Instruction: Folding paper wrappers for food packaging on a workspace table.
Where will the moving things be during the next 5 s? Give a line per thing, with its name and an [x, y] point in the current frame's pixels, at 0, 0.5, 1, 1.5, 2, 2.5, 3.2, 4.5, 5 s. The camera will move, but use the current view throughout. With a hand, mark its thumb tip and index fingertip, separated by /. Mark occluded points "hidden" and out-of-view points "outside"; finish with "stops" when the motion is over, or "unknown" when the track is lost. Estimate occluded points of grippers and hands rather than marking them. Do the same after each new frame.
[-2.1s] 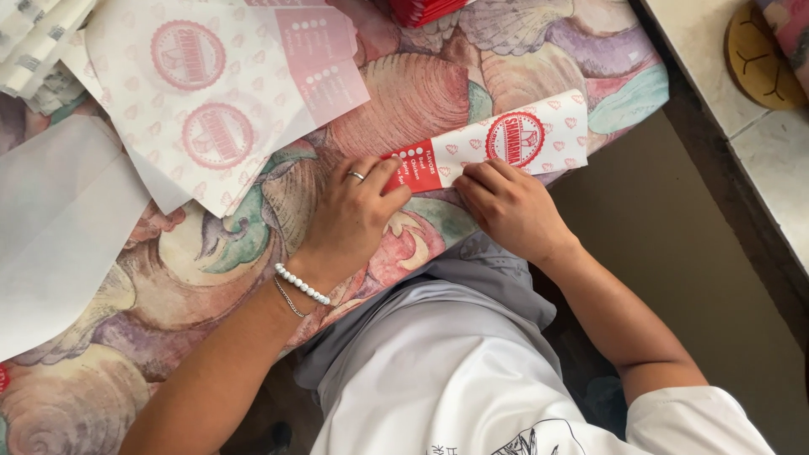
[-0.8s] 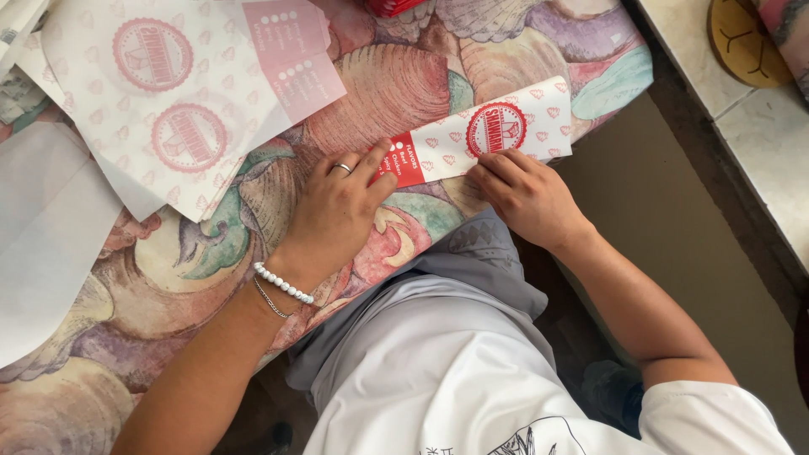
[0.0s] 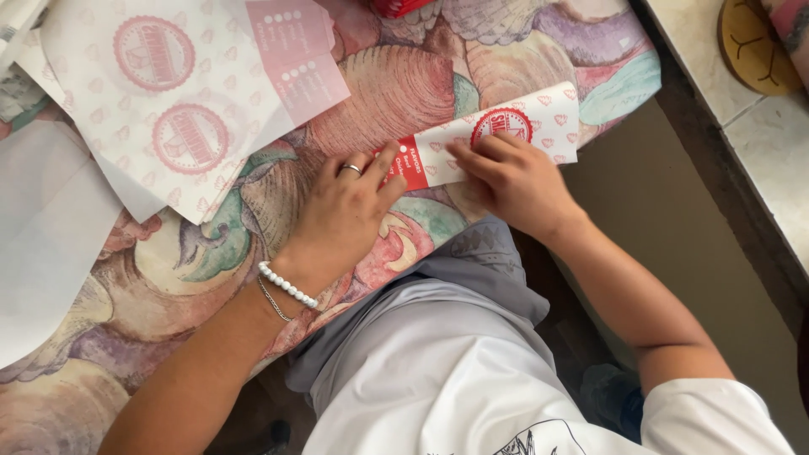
left hand: [383, 194]/[391, 188] [385, 197]/[393, 192] [387, 205]/[410, 190] [395, 200]/[410, 196] [395, 190]/[411, 191] [395, 198]/[438, 182] [405, 197]/[441, 183] [391, 192]/[428, 180] [436, 215]/[445, 133]
right hand: [464, 164]/[454, 150] [438, 139]/[434, 139] [503, 132]/[498, 129] [533, 173]/[516, 168] [538, 173]/[529, 169] [532, 178]/[526, 169] [490, 129]/[468, 120] [445, 172]/[437, 133] [553, 58]/[562, 102]

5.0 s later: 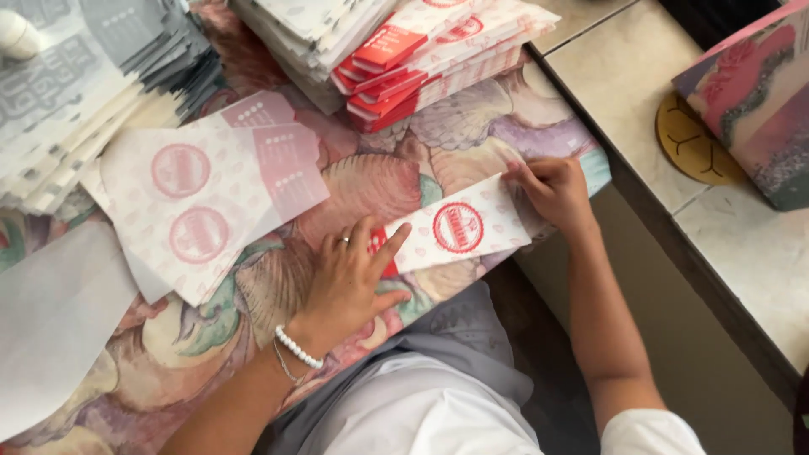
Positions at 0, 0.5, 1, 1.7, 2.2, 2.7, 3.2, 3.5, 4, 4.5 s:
red and white folded paper wrapper: [441, 235] [457, 248] [496, 140] [435, 18] stops
pink and white printed wrapper sheet: [207, 197] [207, 197] [207, 197] [207, 197] [207, 197] [240, 185] [202, 202] [204, 200] [218, 195] [207, 196]
left hand: [406, 295]/[410, 226] [416, 286]/[432, 220] [442, 134]/[449, 133] [393, 98]/[384, 73] [255, 279]/[234, 241] [219, 264]/[159, 246] [211, 262]/[204, 257] [210, 263]/[190, 256] [195, 264]/[192, 264] [186, 256]/[185, 253]
right hand: [506, 161]/[520, 194] [574, 151]/[547, 163] [585, 150]/[555, 180] [568, 139]/[544, 156] [247, 266]/[210, 227] [261, 194]/[247, 185] [211, 254]/[189, 264] [210, 256]/[200, 251] [219, 212]/[207, 209] [201, 232]/[220, 230]

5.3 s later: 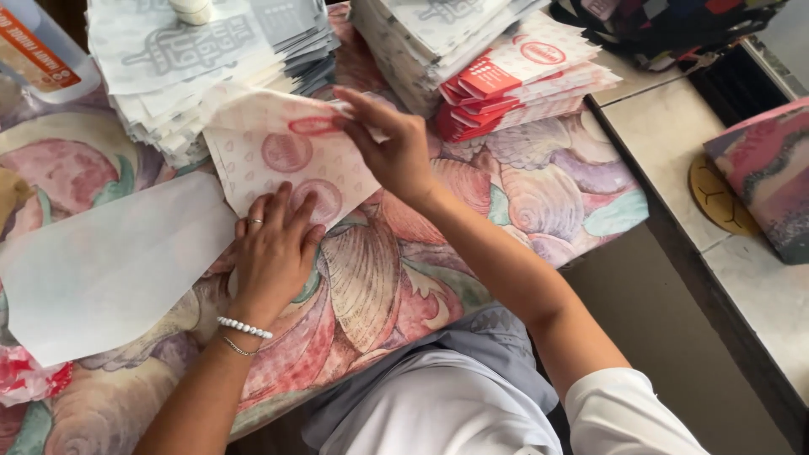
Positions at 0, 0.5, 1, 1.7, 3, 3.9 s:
pink and white printed wrapper sheet: [310, 124] [413, 229] [452, 219] [456, 194] [467, 197] [463, 201]
left hand: [320, 226]/[312, 195] [315, 213]/[357, 191] [414, 201]/[407, 201] [399, 201]/[381, 185] [407, 207]/[403, 204] [397, 207]/[394, 205]
right hand: [336, 119]/[335, 89] [452, 289]/[426, 281] [522, 207]/[578, 154] [525, 212]/[578, 164] [532, 214]/[575, 173] [525, 215]/[562, 176]

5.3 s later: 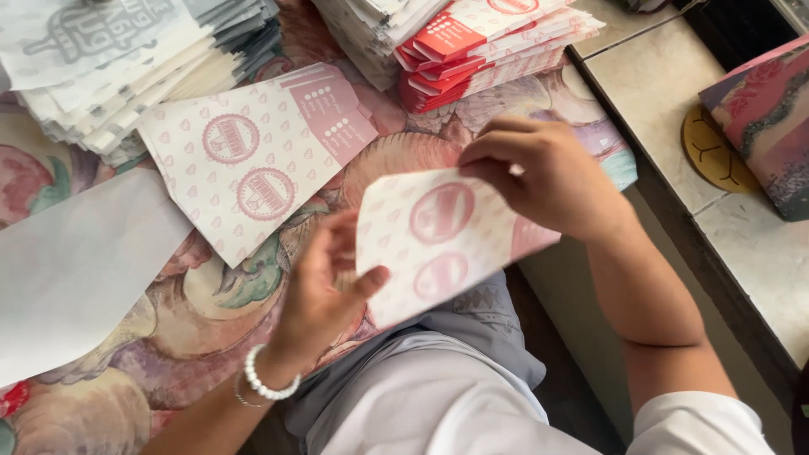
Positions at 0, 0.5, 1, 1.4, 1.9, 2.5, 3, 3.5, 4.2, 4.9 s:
pink and white printed wrapper sheet: [458, 240] [445, 255] [444, 255] [443, 256] [443, 257] [442, 255] [443, 258] stops
left hand: [387, 274]/[367, 218] [370, 204]/[374, 204] [368, 202]/[373, 202] [366, 202]/[371, 203] [368, 202]/[372, 202] [367, 201]/[374, 207] [372, 208]/[377, 217] [337, 217]/[343, 225] [389, 238]/[394, 207] [396, 243]/[419, 203]
right hand: [463, 159]/[460, 163] [417, 198]/[421, 201] [425, 199]/[428, 199] [427, 200]/[427, 198] [425, 199]/[428, 198] [440, 202]/[418, 201] [437, 206]/[407, 209] [439, 204]/[410, 210] [491, 190]/[475, 188] [499, 201]/[473, 198]

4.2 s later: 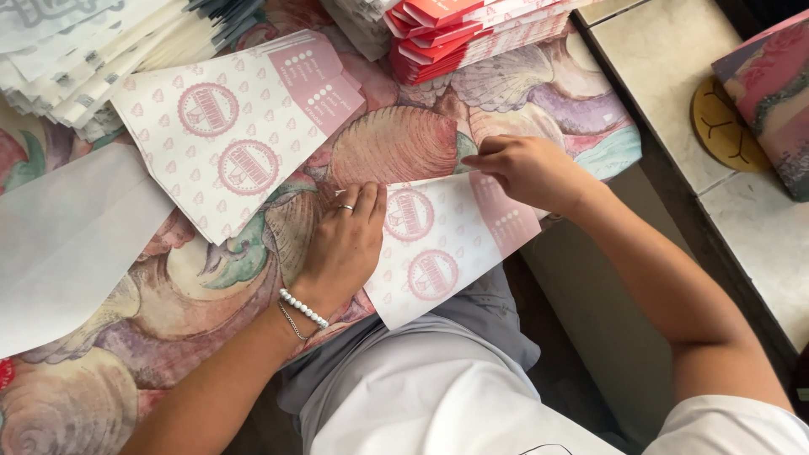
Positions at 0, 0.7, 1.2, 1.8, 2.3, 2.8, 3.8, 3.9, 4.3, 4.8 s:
left hand: [377, 220]/[382, 188] [384, 225]/[408, 184] [381, 225]/[412, 187] [432, 208]/[450, 178] [438, 206]/[464, 181] [440, 212]/[468, 178] [446, 206]/[466, 178] [447, 208]/[466, 179] [361, 215]/[378, 190] [367, 212]/[386, 185]
right hand: [484, 171]/[467, 168] [493, 182]/[466, 179] [504, 182]/[448, 180] [496, 184]/[475, 178] [500, 182]/[502, 187] [507, 200]/[492, 180] [510, 206]/[498, 184] [511, 201]/[496, 172] [500, 198]/[490, 181] [493, 202]/[479, 182]

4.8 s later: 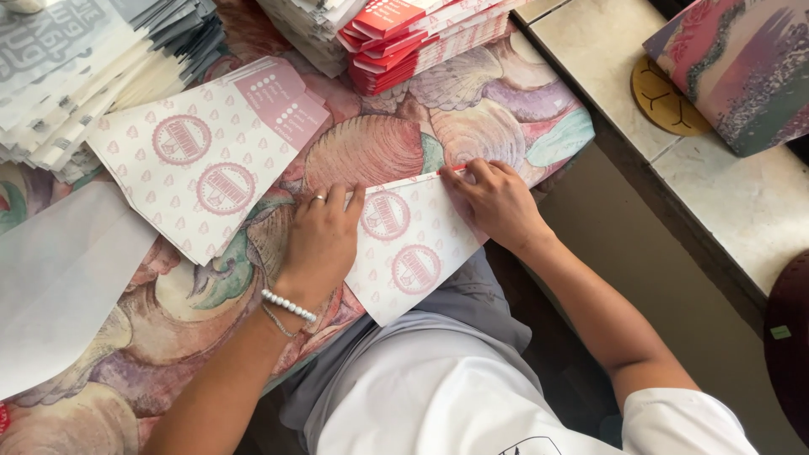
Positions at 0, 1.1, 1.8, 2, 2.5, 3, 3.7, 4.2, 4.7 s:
pink and white printed wrapper sheet: [413, 238] [454, 145] [421, 146] [439, 183] [407, 180] [401, 186] [407, 192] [416, 195] [417, 201]
left hand: [344, 217]/[359, 190] [418, 142]/[406, 129] [388, 179]/[383, 174] [267, 191]/[287, 137] [320, 194]/[319, 184] [306, 195]/[316, 186] [331, 220]/[340, 215] [351, 254]/[357, 252] [342, 253]/[348, 250]
right hand: [463, 194]/[447, 178] [510, 160]/[594, 46] [459, 138]/[465, 138] [447, 137]/[455, 122] [389, 163]/[382, 152] [373, 165]/[355, 130] [370, 275]/[367, 250] [386, 275]/[379, 260] [372, 240]/[376, 238]

